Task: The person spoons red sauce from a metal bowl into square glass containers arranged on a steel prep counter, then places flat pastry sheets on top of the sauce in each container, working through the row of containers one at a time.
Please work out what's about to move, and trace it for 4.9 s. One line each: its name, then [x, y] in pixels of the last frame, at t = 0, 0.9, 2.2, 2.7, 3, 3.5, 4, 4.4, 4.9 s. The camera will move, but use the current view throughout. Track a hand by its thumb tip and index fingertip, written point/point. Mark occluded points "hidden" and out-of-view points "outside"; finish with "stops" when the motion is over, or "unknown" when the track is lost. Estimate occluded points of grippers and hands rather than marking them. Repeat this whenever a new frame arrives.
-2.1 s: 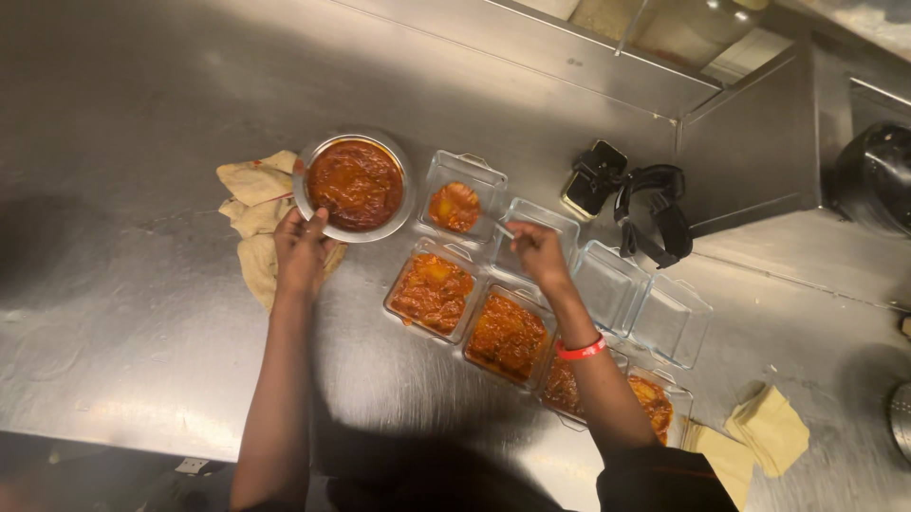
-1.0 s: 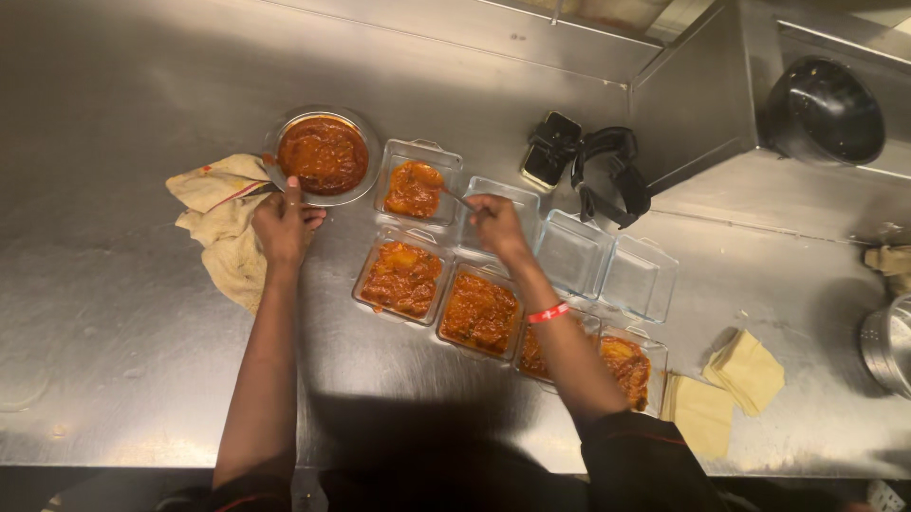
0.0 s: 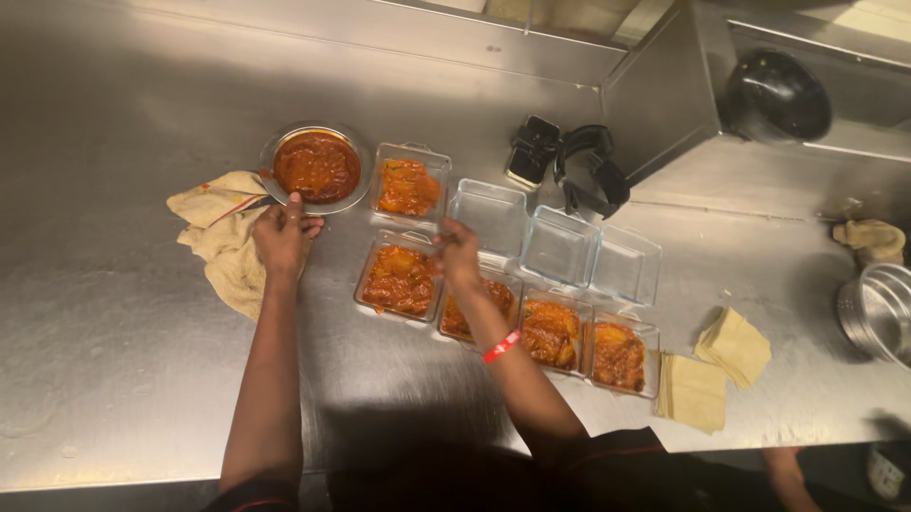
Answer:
metal bowl of red sauce: [316, 168] [309, 168] [319, 165] [319, 165] [320, 171] [354, 217] [466, 228] [412, 237] [310, 342]
metal spoon: [431, 220] [439, 201] [441, 174] [437, 187] [441, 190] [434, 201] [517, 256] [530, 236] [518, 245]
left hand: [296, 189]/[306, 208] [294, 200]/[301, 213] [298, 206]/[306, 215] [292, 187]/[298, 203] [300, 182]/[302, 192] [330, 244]/[337, 241] [440, 254]/[443, 252] [386, 268]/[389, 267] [276, 386]/[287, 389]
right hand: [443, 239]/[442, 214] [473, 211]/[457, 201] [458, 147]/[446, 155] [459, 168]/[444, 170] [460, 184]/[444, 183] [481, 231]/[461, 215] [546, 281]/[531, 265] [560, 270]/[547, 251] [550, 259]/[536, 251]

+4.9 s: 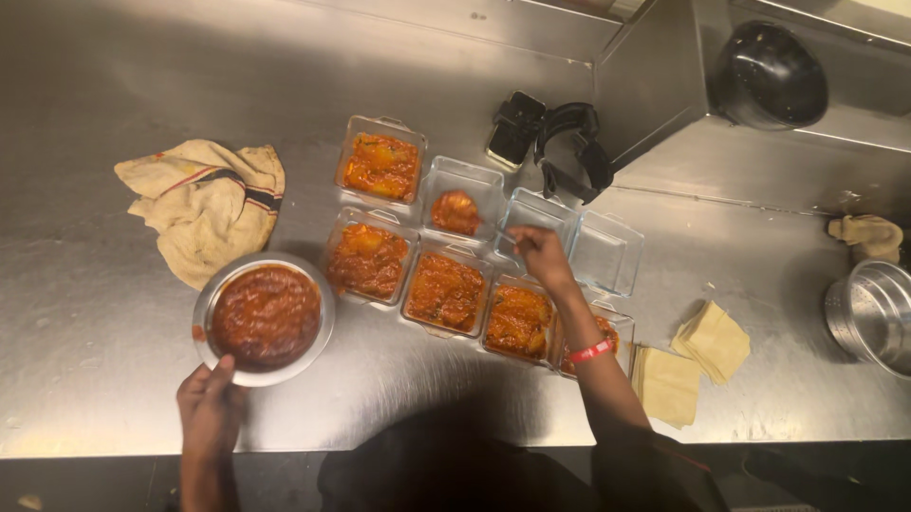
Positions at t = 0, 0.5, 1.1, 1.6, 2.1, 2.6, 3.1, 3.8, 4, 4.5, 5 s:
metal bowl of red sauce: [265, 319] [278, 349] [273, 353] [273, 353] [273, 353] [273, 353] [273, 353] [273, 353] [273, 353] [273, 353] [288, 354]
metal spoon: [490, 226] [493, 220] [487, 209] [492, 225] [480, 240] [468, 235] [468, 224] [500, 195] [495, 178] [492, 167] [555, 245]
left hand: [227, 362]/[240, 366] [237, 383]/[247, 393] [205, 397]/[216, 410] [202, 392]/[217, 410] [201, 393]/[216, 409] [203, 398]/[215, 414] [205, 401]/[216, 408] [201, 395]/[225, 411] [209, 391]/[236, 408] [198, 407]/[227, 413] [269, 403]/[271, 392]
right hand: [522, 242]/[508, 233] [519, 232]/[507, 228] [502, 223]/[492, 215] [527, 229]/[508, 223] [502, 256]/[495, 239] [474, 259]/[475, 235] [480, 254]/[480, 229] [527, 171]/[514, 175] [523, 152]/[511, 158] [509, 141]/[497, 146] [556, 249]/[546, 243]

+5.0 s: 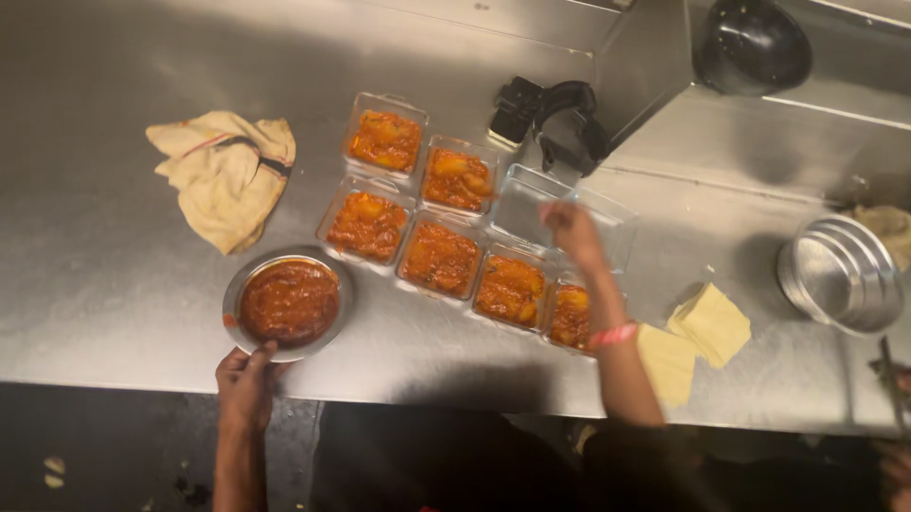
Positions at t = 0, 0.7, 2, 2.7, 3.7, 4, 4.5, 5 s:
metal bowl of red sauce: [289, 303] [474, 279] [304, 315] [302, 299] stops
metal spoon: [548, 213] [501, 314] [554, 233] [561, 225] [564, 211] [559, 211] [565, 225] [553, 221]
left hand: [269, 347]/[272, 339] [447, 313]/[451, 306] [305, 356]/[304, 344] [305, 353]/[308, 359] [297, 357]/[303, 364] [304, 351]/[306, 362] [300, 353]/[305, 364] [298, 359]/[303, 377]
right hand: [549, 217]/[539, 211] [531, 341]/[518, 318] [573, 251]/[568, 235] [577, 240]/[560, 225] [577, 225]/[569, 213] [570, 225]/[561, 210] [591, 235]/[579, 225] [574, 233]/[563, 223]

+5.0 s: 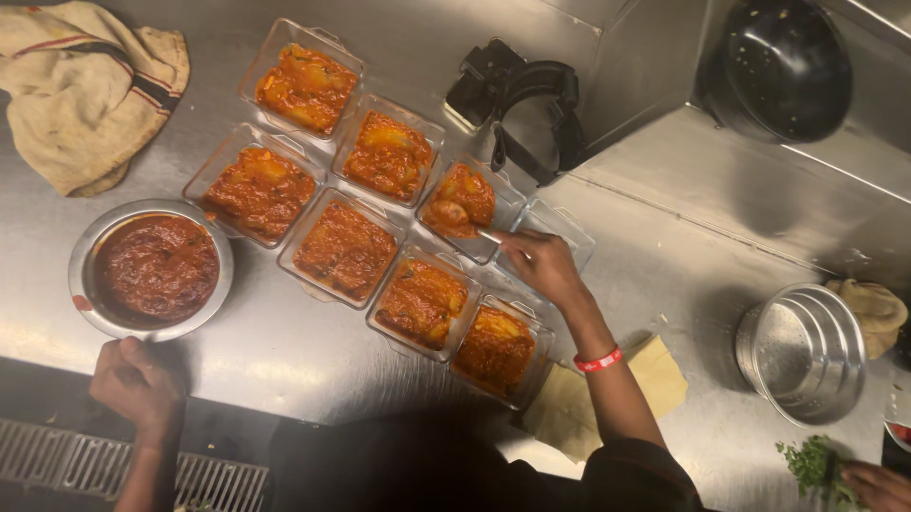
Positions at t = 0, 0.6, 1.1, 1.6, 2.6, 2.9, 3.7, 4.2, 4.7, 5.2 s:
metal bowl of red sauce: [151, 269] [151, 269] [151, 269] [151, 269] [151, 269] [151, 269] [171, 304] [451, 283] [475, 273] [270, 306]
metal spoon: [481, 232] [519, 224] [501, 219] [514, 224] [470, 254] [466, 247] [424, 285] [470, 350] [573, 289] [558, 288]
left hand: [129, 341]/[146, 356] [121, 345]/[140, 365] [118, 344]/[141, 365] [116, 344]/[138, 358] [38, 314]/[47, 308] [48, 297]/[59, 294] [123, 334]/[133, 316] [409, 294]/[413, 284] [434, 288]/[434, 283] [229, 347]/[226, 330]
right hand: [503, 251]/[493, 237] [541, 226]/[534, 216] [534, 223]/[525, 214] [536, 217]/[527, 207] [465, 283]/[475, 245] [459, 269]/[465, 251] [426, 321]/[442, 299] [488, 380]/[489, 356] [581, 336]/[578, 316] [571, 321]/[573, 301]

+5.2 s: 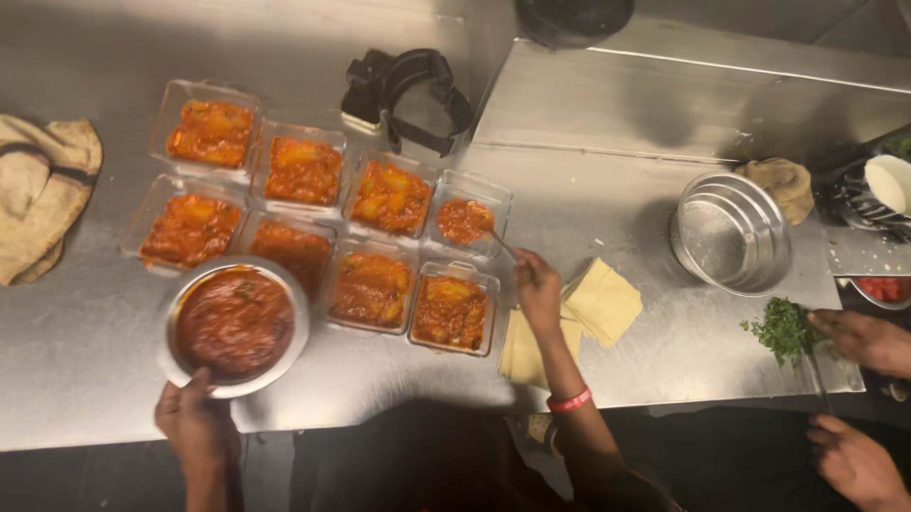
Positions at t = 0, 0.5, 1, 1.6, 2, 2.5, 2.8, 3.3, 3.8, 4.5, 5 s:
metal bowl of red sauce: [233, 324] [158, 353] [149, 340] [149, 340] [149, 340] [149, 340] [149, 340] [149, 340] [149, 340] [149, 340] [158, 339]
metal spoon: [498, 239] [493, 245] [482, 225] [470, 223] [473, 230] [481, 245] [491, 240] [500, 223] [499, 210] [508, 200] [514, 238]
left hand: [206, 376]/[200, 362] [150, 404]/[155, 395] [130, 406]/[147, 409] [124, 410]/[144, 411] [119, 414]/[138, 411] [116, 414]/[134, 415] [114, 414]/[133, 409] [113, 412]/[135, 418] [110, 414]/[132, 418] [104, 414]/[134, 413] [126, 389]/[143, 395]
right hand: [520, 265]/[515, 246] [510, 260]/[500, 241] [501, 244]/[489, 224] [482, 249]/[474, 222] [486, 255]/[485, 236] [493, 268]/[490, 249] [507, 259]/[503, 245] [531, 222]/[523, 219] [527, 197]/[519, 198] [543, 189]/[536, 189] [530, 243]/[530, 235]

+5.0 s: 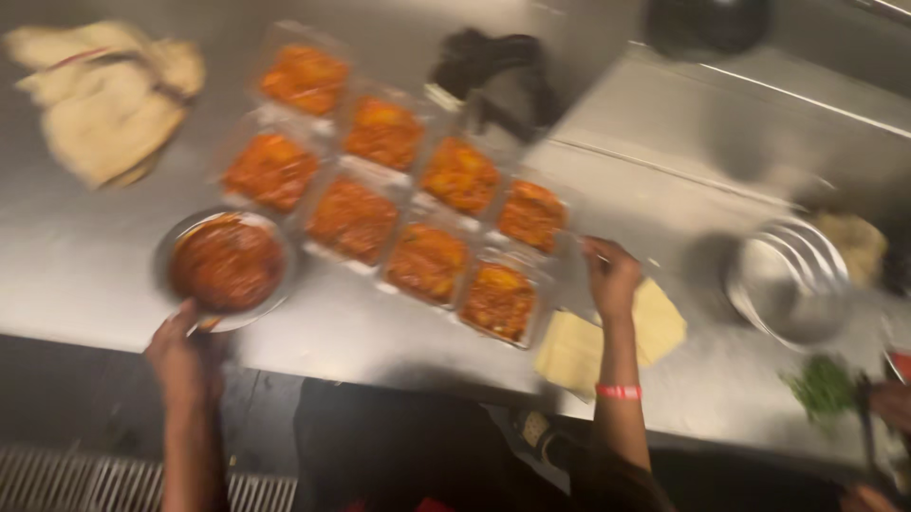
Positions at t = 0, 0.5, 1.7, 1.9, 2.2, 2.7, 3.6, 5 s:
metal bowl of red sauce: [225, 266] [213, 260] [127, 239] stops
metal spoon: [575, 239] [251, 268] hidden hidden hidden [130, 279] stops
square pastry sheet: [572, 353] [572, 353] [572, 353] [572, 353] [570, 353] [575, 356] [502, 297] [508, 293]
right hand: [585, 248]/[587, 239] [318, 309]/[286, 279] [595, 366]/[611, 361] [590, 352]/[599, 354] [588, 348]/[595, 352] [581, 341]/[592, 340] [516, 291]/[524, 285] [491, 342]/[493, 322]

